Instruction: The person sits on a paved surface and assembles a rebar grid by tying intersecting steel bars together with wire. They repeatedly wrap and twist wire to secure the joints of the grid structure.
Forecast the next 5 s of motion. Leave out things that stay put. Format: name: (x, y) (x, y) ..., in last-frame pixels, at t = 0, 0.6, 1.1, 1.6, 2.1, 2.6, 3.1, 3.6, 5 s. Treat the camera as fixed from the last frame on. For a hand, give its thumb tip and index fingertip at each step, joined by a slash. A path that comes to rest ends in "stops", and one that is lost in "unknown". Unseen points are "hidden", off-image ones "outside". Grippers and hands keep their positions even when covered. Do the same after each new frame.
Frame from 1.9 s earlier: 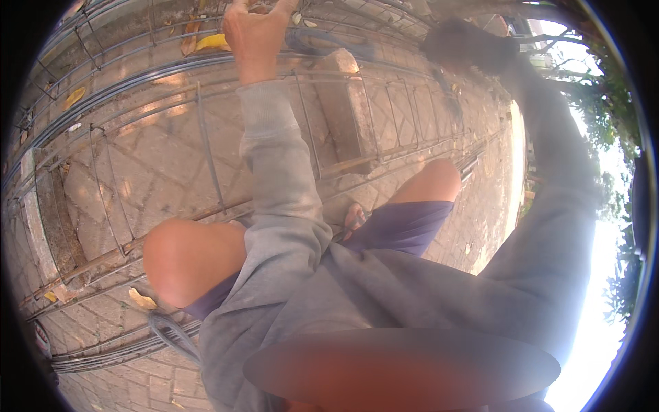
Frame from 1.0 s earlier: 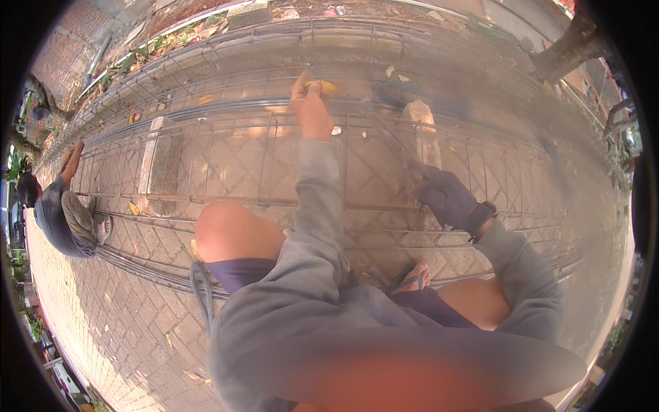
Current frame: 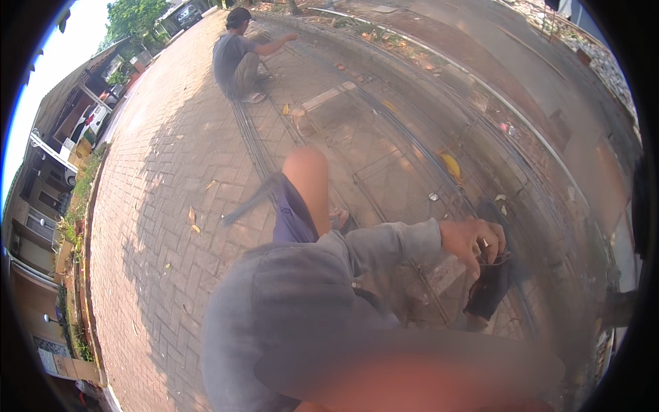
short piece of tie wire: (484, 250) (505, 267) (501, 262) (502, 280) (503, 297) (496, 292) (490, 288) (498, 280) (492, 281)
left hand: (480, 271)/(489, 261) (500, 259)/(502, 260) (491, 212)/(492, 213) (478, 226)/(474, 224) (500, 282)/(499, 275) (487, 286)/(490, 270) (502, 268)/(499, 266) (504, 276)/(504, 275) (498, 274)/(500, 272)
right hand: (500, 258)/(495, 256) (505, 283)/(507, 278) (511, 298)/(504, 297) (516, 323)/(522, 331) (499, 324)/(505, 317) (496, 343)/(505, 338) (481, 310)/(481, 308) (487, 290)/(486, 285) (486, 303)/(484, 308)

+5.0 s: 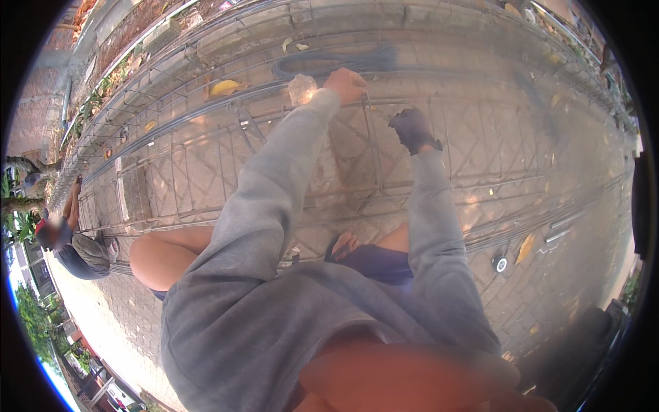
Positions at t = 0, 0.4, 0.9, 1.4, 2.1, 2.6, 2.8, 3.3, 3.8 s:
long steel tying pincers: (253, 138) (253, 138) (253, 138) (253, 138) (253, 138) (253, 138) (251, 157) (384, 51) (387, 55)
short piece of tie wire: (368, 100) (361, 107) (370, 105) (377, 87) hidden hidden hidden hidden hidden
left hand: (363, 90)/(363, 86) (340, 90)/(333, 91) (359, 94)/(357, 95) (376, 101)/(377, 97) (365, 94)/(360, 91) (275, 137)/(240, 118) (255, 133)/(223, 125) (383, 123)/(353, 104) (402, 112)/(399, 105)
right hand: (388, 121)/(392, 126) (374, 115)/(375, 121) (379, 108)/(378, 113) (379, 63)/(375, 63) (373, 87)/(378, 84) (296, 179)/(294, 157) (299, 170)/(305, 145) (419, 92)/(430, 98) (417, 10)/(377, 19)

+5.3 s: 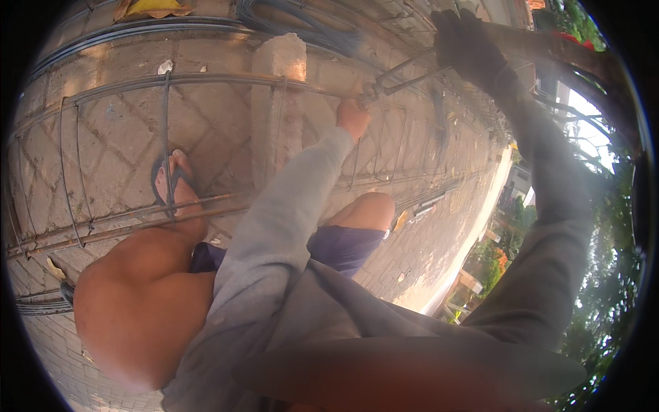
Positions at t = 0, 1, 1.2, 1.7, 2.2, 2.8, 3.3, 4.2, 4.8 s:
long steel tying pincers: (404, 74) (406, 67) (395, 85) (400, 98) (398, 112) (397, 92) (390, 89) (390, 126) (389, 153)
left hand: (368, 114)/(361, 98) (426, 54)/(417, 43) (454, 88)/(453, 65) (438, 110)/(435, 75) (441, 140)/(439, 133) (439, 103)/(438, 93) (444, 92)/(436, 79) (438, 112)/(448, 90) (389, 121)/(399, 114)
right hand: (447, 46)/(440, 38) (447, 45)/(452, 43) (462, 79)/(462, 72) (459, 127)/(473, 124) (445, 155)/(455, 148) (469, 110)/(469, 87) (466, 98)/(473, 96) (462, 102)/(470, 93) (411, 199)/(402, 194)

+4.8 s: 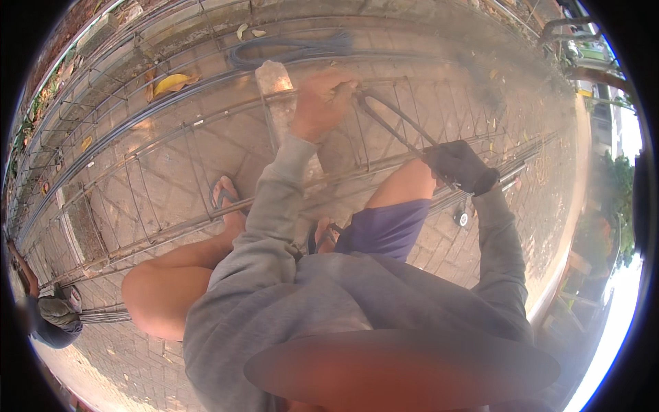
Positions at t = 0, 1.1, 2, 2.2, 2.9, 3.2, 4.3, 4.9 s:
long steel tying pincers: (396, 122) (432, 106) (439, 116) stops
short piece of tie wire: hidden hidden (349, 81) (368, 105) (279, 132) (290, 106) (259, 86) (271, 90)
left hand: (353, 88)/(359, 78) (322, 103)/(312, 87) (339, 65)/(333, 52) (366, 104)/(361, 99) (258, 137)/(260, 132) (269, 93)/(269, 75) (257, 73)/(250, 71) (274, 81)/(274, 75)
right hand: (433, 159)/(428, 159) (435, 135)/(444, 125) (379, 133)/(379, 129) (360, 117)/(360, 108) (293, 153)/(292, 145) (324, 147)/(320, 139) (264, 99)/(261, 99) (264, 104)/(264, 107)

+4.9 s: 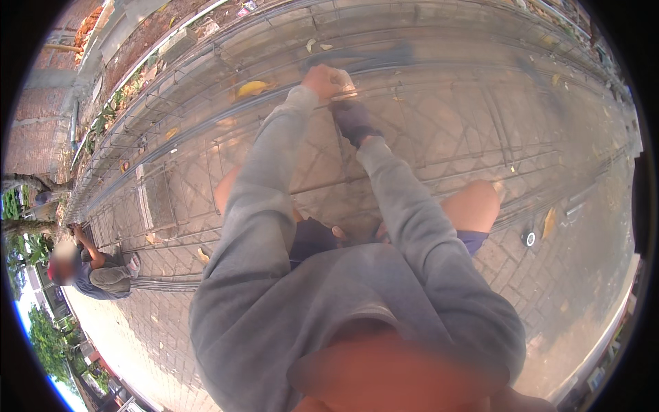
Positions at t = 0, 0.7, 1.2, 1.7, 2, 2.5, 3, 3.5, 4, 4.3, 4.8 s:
short piece of tie wire: (338, 95) (340, 102) (339, 117) (342, 111) (343, 112) (343, 103) (341, 93) (338, 90) (330, 76) (339, 81) (335, 97)
left hand: (339, 86)/(340, 81) (337, 87)/(333, 80) (338, 115)/(339, 107) (346, 115)/(353, 103) (343, 109)/(351, 100) (340, 107)/(337, 103) (335, 92)/(326, 81) (335, 90)/(332, 77) (334, 81)/(325, 73) (344, 105)/(341, 89) (336, 79)/(336, 70)
right hand: (332, 107)/(333, 110) (339, 115)/(337, 114) (337, 116)/(337, 120) (342, 118)/(344, 120) (343, 119)/(344, 121) (356, 102)/(364, 101) (353, 89)/(360, 94) (347, 105)/(346, 104) (333, 71)/(332, 67) (337, 70)/(340, 70) (352, 116)/(354, 109)

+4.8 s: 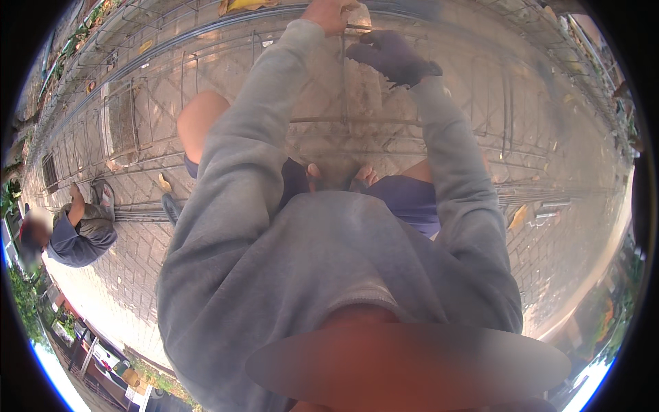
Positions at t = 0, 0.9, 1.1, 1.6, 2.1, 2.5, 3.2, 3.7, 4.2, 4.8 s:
long steel tying pincers: (508, 113) (507, 91) (508, 89) (501, 71) (375, 16) (376, 15) (383, 20) (379, 38) (382, 18) (390, 15)
left hand: (354, 11)/(357, 1) (331, 32)/(343, 21) (333, 31)/(342, 22) (331, 32)/(347, 23) (338, 29)/(349, 20) (339, 25)/(346, 19) (340, 27)/(347, 19) (340, 27)/(344, 18) (340, 30)/(344, 20) (345, 26)/(345, 15)
right hand: (363, 53)/(366, 47) (496, 110)/(496, 111) (505, 111)/(514, 114) (507, 100)/(509, 102) (457, 35)/(418, 11) (459, 32)/(421, 8) (442, 18)/(454, 26) (428, 72)/(429, 33) (444, 28)/(468, 25) (454, 21)/(458, 10)

